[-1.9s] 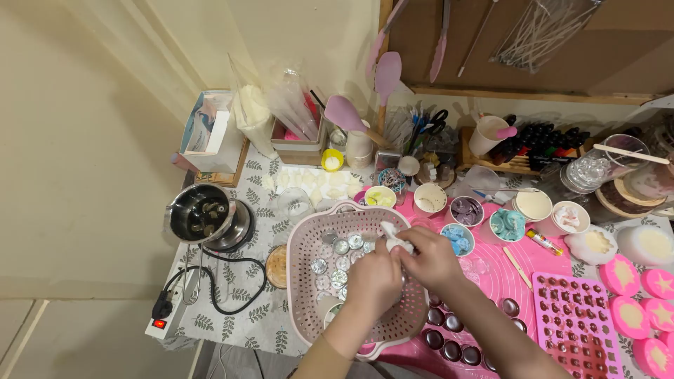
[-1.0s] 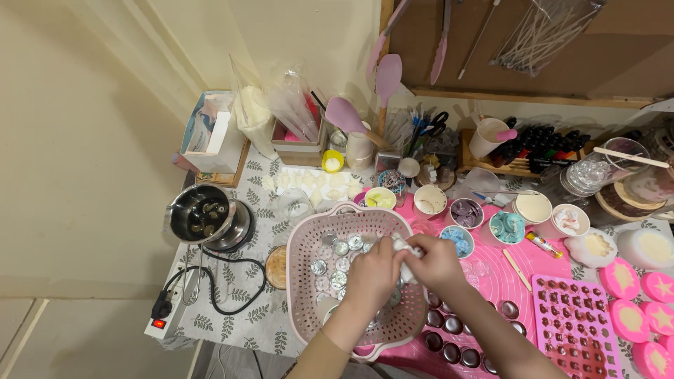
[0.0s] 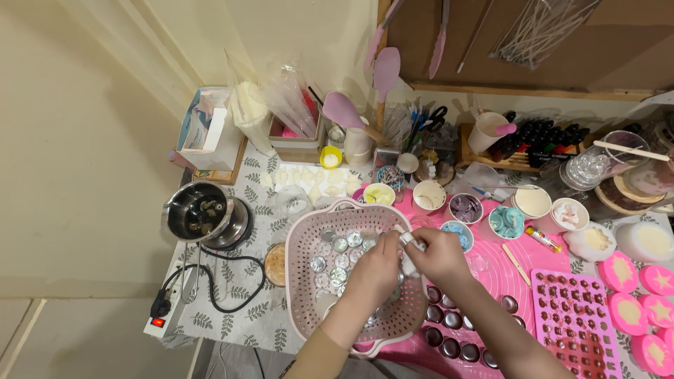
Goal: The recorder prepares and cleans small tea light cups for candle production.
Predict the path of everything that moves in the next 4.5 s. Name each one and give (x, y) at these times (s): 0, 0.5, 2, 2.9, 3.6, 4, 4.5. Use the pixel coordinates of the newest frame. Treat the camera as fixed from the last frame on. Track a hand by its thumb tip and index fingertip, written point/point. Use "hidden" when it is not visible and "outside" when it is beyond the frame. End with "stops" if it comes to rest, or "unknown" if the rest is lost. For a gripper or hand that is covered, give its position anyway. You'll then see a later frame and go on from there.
crumpled white tissue: (409, 251) (402, 241) (397, 252) (372, 264) (400, 265) (436, 263) (431, 272)
clear plastic tea light cup: hidden hidden (401, 250) (507, 270) (496, 269) stops
left hand: (399, 252)/(395, 236) (398, 249)/(388, 244) (383, 243)/(404, 242) (373, 261)/(376, 253) (392, 253)/(395, 252) (372, 260)/(369, 241) (358, 277)/(359, 275)
right hand: (407, 245)/(411, 239) (404, 248)/(405, 238) (418, 254)/(420, 223) (498, 279)/(510, 261) (420, 270)/(418, 242) (443, 252)/(433, 254) (444, 260)/(430, 263)

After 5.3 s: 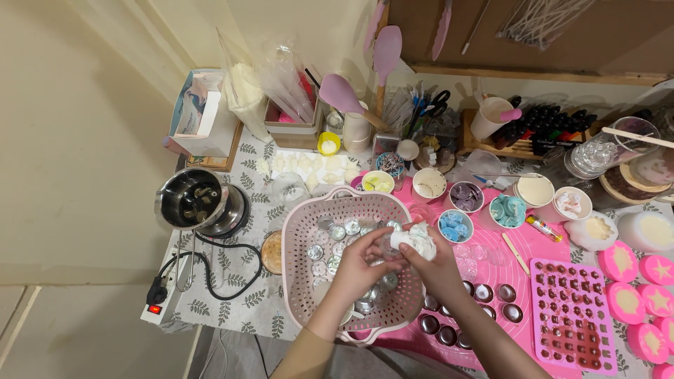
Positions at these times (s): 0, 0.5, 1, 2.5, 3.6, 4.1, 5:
crumpled white tissue: (415, 241) (405, 244) (399, 247) (407, 234) (399, 240) (390, 235) (390, 227)
clear plastic tea light cup: (388, 245) (376, 250) (380, 248) (396, 235) hidden hidden hidden
left hand: (396, 268)/(393, 232) (400, 261)/(389, 231) (397, 265)/(389, 234) (396, 245)/(403, 225) (390, 228)/(399, 218) (374, 223)/(397, 223) (379, 211)/(394, 222)
right hand: (403, 246)/(404, 231) (408, 257)/(406, 229) (405, 260)/(395, 253) (410, 237)/(412, 217) (404, 245)/(396, 240) (404, 246)/(398, 234) (394, 240)/(396, 226)

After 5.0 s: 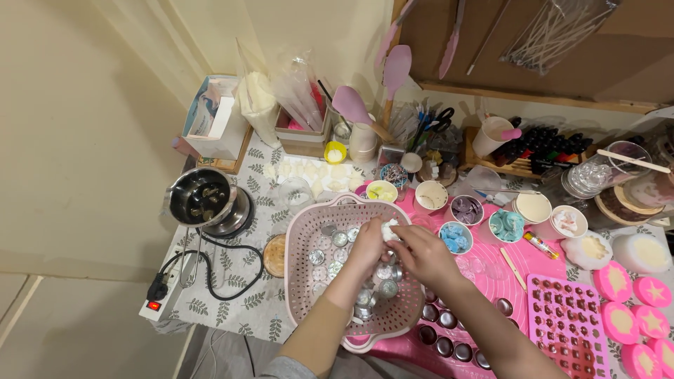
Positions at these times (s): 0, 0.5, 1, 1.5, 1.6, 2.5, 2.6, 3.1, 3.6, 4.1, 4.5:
crumpled white tissue: (389, 231) (388, 237) (365, 238) (371, 238) (363, 241) (373, 239) (374, 239) (374, 238) (372, 246) (364, 240) (367, 235)
left hand: (378, 218)/(392, 228) (376, 219)/(387, 221) (364, 221)/(377, 236) (360, 224)/(369, 231) (359, 223)/(371, 238) (367, 224)/(381, 232) (369, 225)/(383, 231) (366, 223)/(378, 238) (367, 232)/(378, 246) (355, 225)/(369, 233) (360, 221)/(374, 230)
right hand: (392, 244)/(394, 229) (395, 224)/(390, 232) (370, 246)/(366, 231) (375, 243)/(374, 237) (364, 248)/(367, 235) (379, 246)/(378, 233) (379, 244)/(379, 234) (377, 248)/(375, 231) (375, 246)/(375, 243) (371, 244)/(369, 230) (370, 239)/(369, 232)

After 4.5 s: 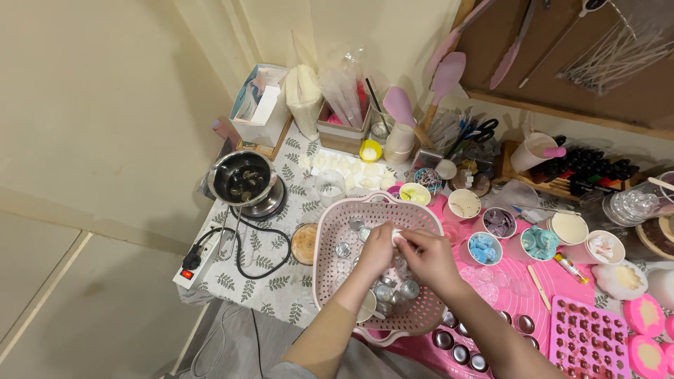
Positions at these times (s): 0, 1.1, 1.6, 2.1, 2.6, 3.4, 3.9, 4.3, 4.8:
crumpled white tissue: (397, 237) (406, 240) (418, 238) (445, 236) (457, 235) (485, 283) (550, 305) (550, 299) (537, 299)
clear plastic tea light cup: hidden hidden (407, 235) (412, 234) (422, 234) (470, 270) (544, 297) (545, 300) (534, 298)
left hand: (389, 223)/(401, 234) (396, 223)/(402, 234) (402, 225)/(415, 224) (396, 231)/(412, 216) (405, 229)/(422, 215) (455, 265)/(460, 260) (413, 253)/(421, 253) (388, 254)/(395, 252) (386, 252)/(392, 250)
right hand: (400, 241)/(399, 234) (408, 238)/(403, 237) (423, 243)/(412, 241) (452, 240)/(441, 235) (475, 228)/(458, 229) (466, 276)/(471, 274) (543, 301)/(551, 308) (536, 301)/(548, 306) (525, 296)/(536, 301)

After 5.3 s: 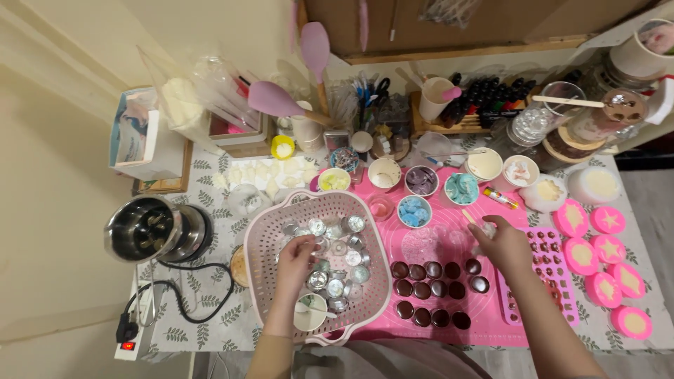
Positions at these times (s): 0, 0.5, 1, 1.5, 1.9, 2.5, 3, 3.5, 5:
crumpled white tissue: (488, 230) (406, 249) (393, 235) (352, 236) (350, 260) (342, 261) (351, 257) (350, 252) (349, 259)
left hand: (311, 242)/(314, 238) (338, 255)/(333, 239) (330, 248)/(336, 233) (314, 245)/(332, 237) (313, 239)/(343, 248) (321, 242)/(349, 241) (320, 239)/(347, 240) (324, 243)/(344, 238) (335, 238)/(346, 255)
right hand: (469, 228)/(487, 220) (400, 232)/(393, 232) (397, 244)/(399, 224) (352, 248)/(349, 222) (340, 262)/(336, 246) (338, 264)/(329, 249) (333, 262)/(336, 248) (356, 262)/(347, 244) (372, 266)/(348, 251)

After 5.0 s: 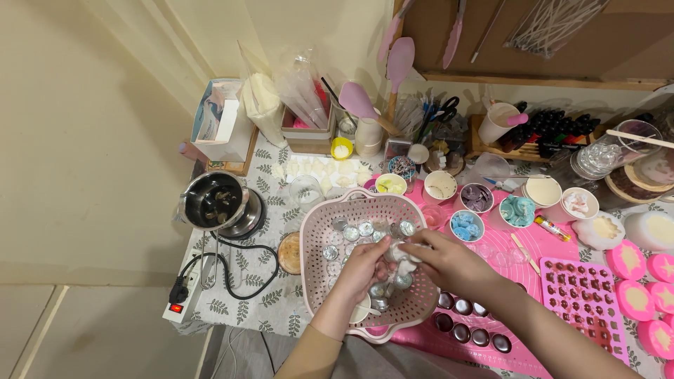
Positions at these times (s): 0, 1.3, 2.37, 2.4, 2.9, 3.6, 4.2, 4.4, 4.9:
crumpled white tissue: (401, 257) (411, 258) (411, 264) (410, 264) (409, 265) (407, 272) (410, 270) stops
left hand: (386, 238)/(394, 256) (397, 241)/(406, 245) (398, 242)/(402, 246) (399, 243)/(403, 245) (401, 244)/(407, 239) (403, 256)/(408, 250) (384, 272)/(407, 248) (392, 271)/(410, 248) (388, 250)/(394, 255)
right hand: (422, 267)/(402, 249) (400, 263)/(403, 246) (398, 265)/(400, 254) (398, 264)/(400, 254) (408, 272)/(402, 250) (403, 276)/(402, 276) (422, 256)/(405, 264) (412, 266)/(400, 269) (405, 269)/(402, 269)

